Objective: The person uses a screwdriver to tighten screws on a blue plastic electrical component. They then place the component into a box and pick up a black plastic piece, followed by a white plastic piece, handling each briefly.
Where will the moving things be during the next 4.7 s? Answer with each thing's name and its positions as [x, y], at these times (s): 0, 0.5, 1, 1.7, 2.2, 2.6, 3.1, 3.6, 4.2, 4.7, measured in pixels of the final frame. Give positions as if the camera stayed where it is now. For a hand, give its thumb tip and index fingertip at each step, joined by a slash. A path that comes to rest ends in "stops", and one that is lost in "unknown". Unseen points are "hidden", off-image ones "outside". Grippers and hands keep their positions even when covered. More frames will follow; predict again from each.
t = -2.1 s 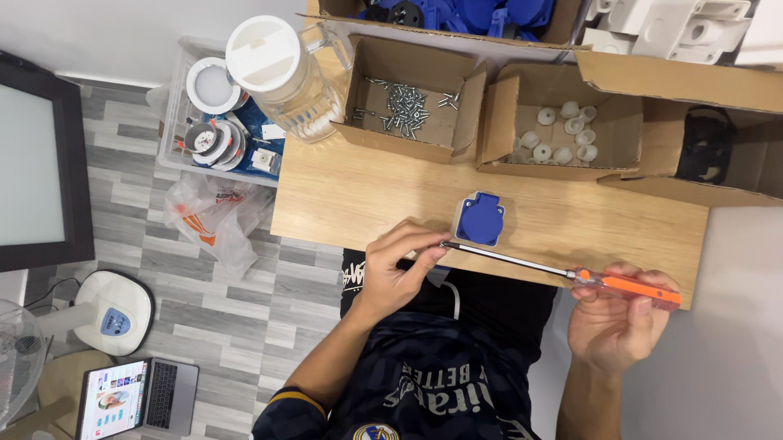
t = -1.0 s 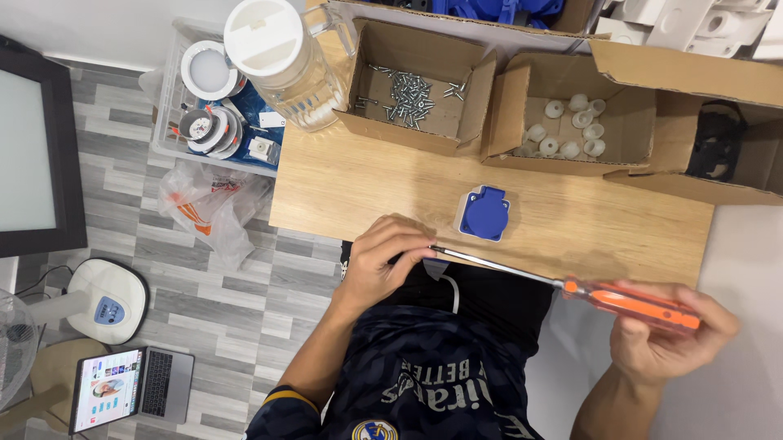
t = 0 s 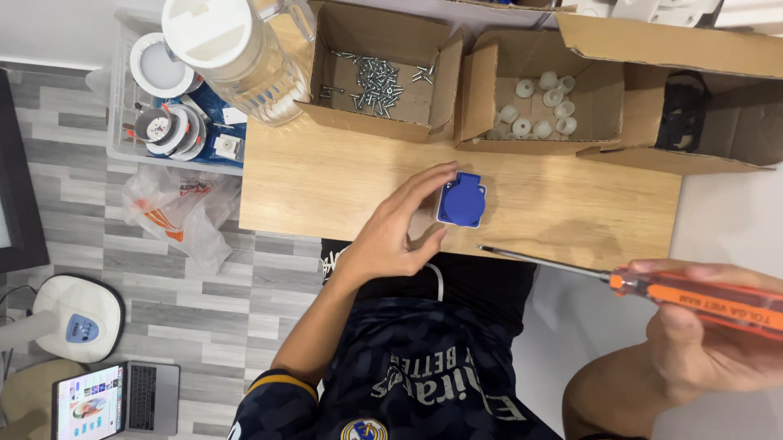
orange-handled screwdriver: [619, 281] [641, 263] [602, 224] [584, 212] [598, 211] [588, 216] [590, 223] [582, 225] [574, 228] [573, 223]
blue socket with white base: [461, 200] [473, 229] stops
small metal screw: [480, 247] [506, 228] [497, 209] [496, 209] [499, 210] [503, 209] stops
left hand: [445, 225]/[454, 175] [481, 270]/[476, 195] [498, 261]/[499, 205] [496, 261]/[497, 208] stops
right hand: [679, 305]/[728, 289] [726, 292]/[749, 248] [640, 229]/[671, 191] [614, 234]/[685, 171] [545, 164]/[687, 136] [590, 237]/[614, 141] [553, 216]/[668, 175] [544, 232]/[669, 192] [533, 228]/[634, 195] [510, 230]/[625, 185]

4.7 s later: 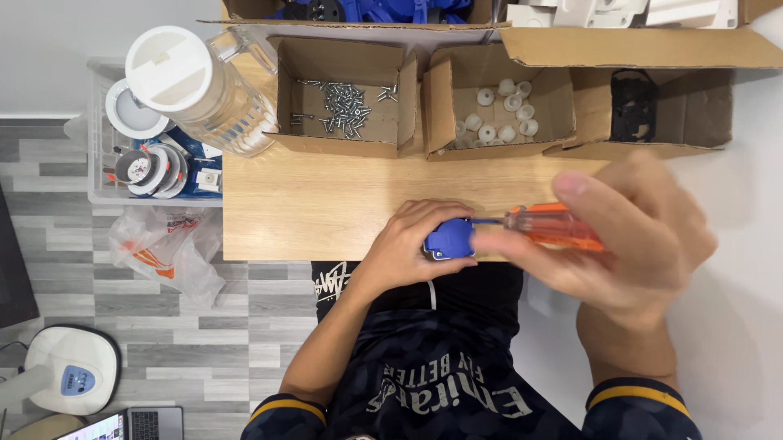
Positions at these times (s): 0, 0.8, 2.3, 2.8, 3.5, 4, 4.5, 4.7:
orange-handled screwdriver: [529, 222] [535, 221] [527, 216] [536, 216] [516, 220] [525, 215] [524, 214] [520, 208]
small metal screw: [467, 220] [472, 220] [477, 218] [479, 219] [479, 218] [481, 219] [486, 217] [489, 216]
right hand: [474, 235]/[567, 182] [490, 207]/[569, 171] [480, 241]/[541, 173] [546, 245]/[557, 185] [481, 239]/[514, 186] [502, 258]/[529, 183] [462, 229]/[555, 209] [518, 235]/[534, 164]

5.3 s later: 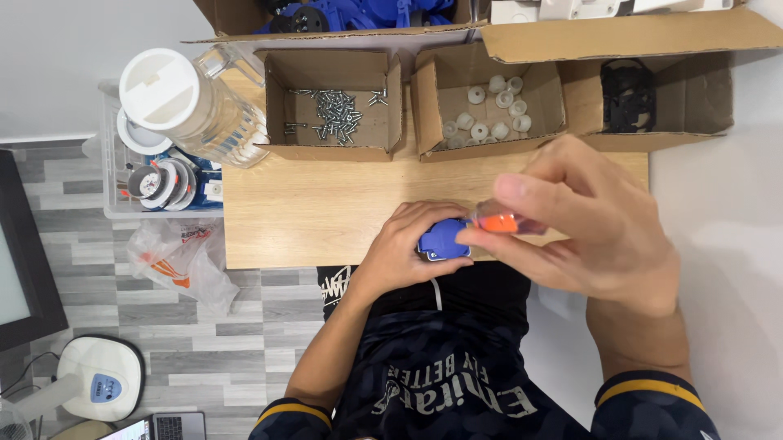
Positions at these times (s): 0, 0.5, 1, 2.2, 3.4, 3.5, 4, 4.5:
orange-handled screwdriver: [492, 220] [500, 224] [505, 229] [516, 209] [473, 201] [483, 197] [382, 88] [386, 82]
small metal screw: hidden hidden [468, 222] [451, 210] [444, 206] stops
left hand: [471, 265]/[465, 216] [470, 265]/[462, 212] [473, 267]/[464, 217] [466, 246]/[443, 205] [383, 237]/[393, 223] [381, 233]/[384, 208] [385, 219]/[374, 195] [391, 219]/[381, 195]
right hand: [467, 235]/[496, 186] [529, 232]/[502, 184] [488, 263]/[508, 186] [515, 219]/[554, 194] [512, 195]/[573, 150] [533, 197]/[595, 155] [400, 91]/[415, 54] [409, 78]/[427, 33]

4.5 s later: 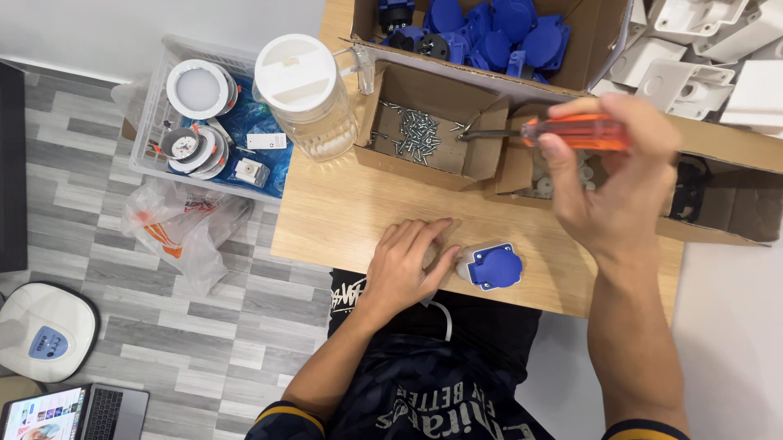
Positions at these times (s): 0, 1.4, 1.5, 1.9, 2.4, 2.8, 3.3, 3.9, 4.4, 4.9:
orange-handled screwdriver: [536, 132] [658, 222] [658, 232] [641, 271] [614, 311] [644, 341] [663, 314] [632, 285] [629, 272] [619, 282]
blue socket with white base: [494, 268] [494, 268] [494, 268] [494, 268] [494, 268] [494, 268] [493, 275] [492, 281] stops
small metal screw: [461, 137] [495, 169] [486, 178] [471, 225] [462, 278] [493, 316] [540, 288] [547, 279] [553, 281] [543, 281]
left hand: [457, 248]/[453, 222] [482, 170]/[485, 158] [488, 184]/[484, 173] [482, 230]/[471, 218] [465, 287]/[460, 274] [499, 345]/[506, 310] [500, 294]/[520, 256] [519, 310]/[513, 265] [521, 315]/[521, 269] [521, 316]/[519, 271]
right hand: [553, 133]/[606, 105] [726, 243]/outside [732, 259]/outside [709, 299]/outside [665, 344]/[764, 328] [734, 388]/[705, 328] [708, 323]/[706, 300] [626, 286]/[747, 268] [604, 266]/[706, 217] [574, 250]/[658, 238]

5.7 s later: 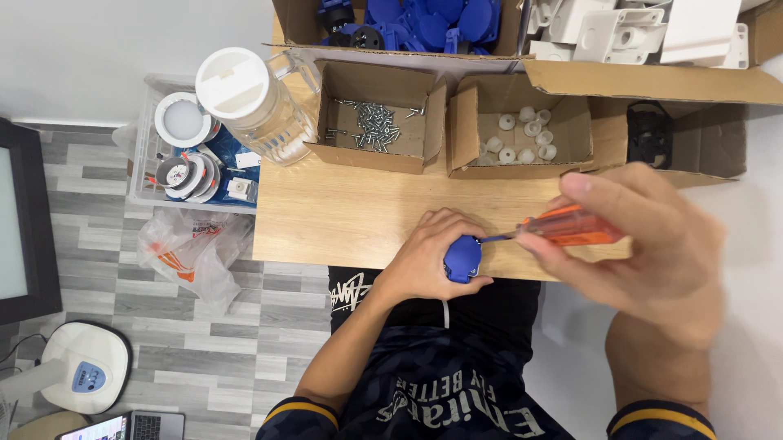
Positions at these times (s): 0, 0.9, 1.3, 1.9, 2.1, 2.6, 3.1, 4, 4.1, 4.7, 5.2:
orange-handled screwdriver: [541, 229] [541, 230] [540, 232] [542, 237] [544, 236] [534, 238] [535, 236] [530, 263] [532, 265] [538, 279] [545, 278]
small metal screw: [478, 241] [479, 241] [479, 240] [478, 244] [480, 245] [481, 265] [479, 282] [487, 307] [487, 310] [500, 328] [502, 331]
right hand: [523, 240]/[571, 182] [524, 243]/[589, 186] [558, 247]/[602, 194] [531, 244]/[600, 206] [518, 226]/[602, 201] [556, 253]/[574, 183] [512, 208]/[577, 181] [511, 270]/[549, 205] [498, 260]/[548, 203] [498, 252]/[551, 218] [511, 282]/[545, 228]

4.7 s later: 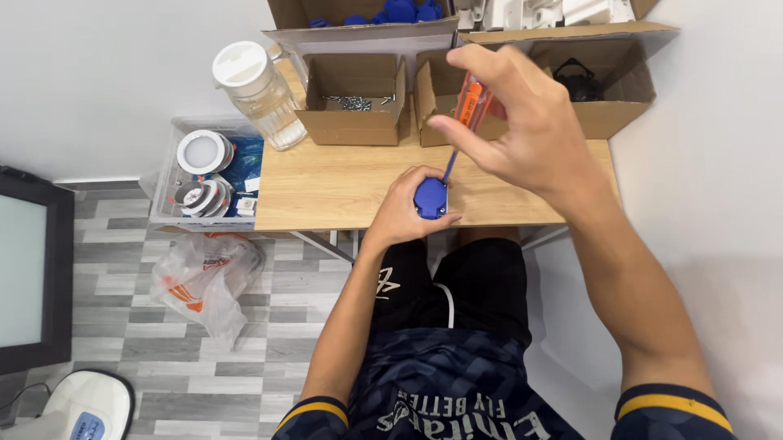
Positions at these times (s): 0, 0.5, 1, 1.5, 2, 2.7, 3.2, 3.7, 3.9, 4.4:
orange-handled screwdriver: [462, 130] [463, 120] [471, 121] [461, 125] [463, 132] [452, 135] [458, 128] [461, 127] [462, 126] [453, 116]
small metal screw: [444, 183] [442, 176] [440, 168] [436, 159] [439, 168] [437, 164] [435, 161] [438, 169] [440, 169] [433, 157]
right hand: [432, 119]/[452, 62] [444, 136]/[449, 68] [437, 107]/[480, 68] [458, 148]/[455, 75] [437, 123]/[466, 75] [432, 155]/[441, 91] [475, 134]/[453, 72] [440, 120]/[469, 63] [428, 112]/[468, 61] [464, 124]/[450, 57]

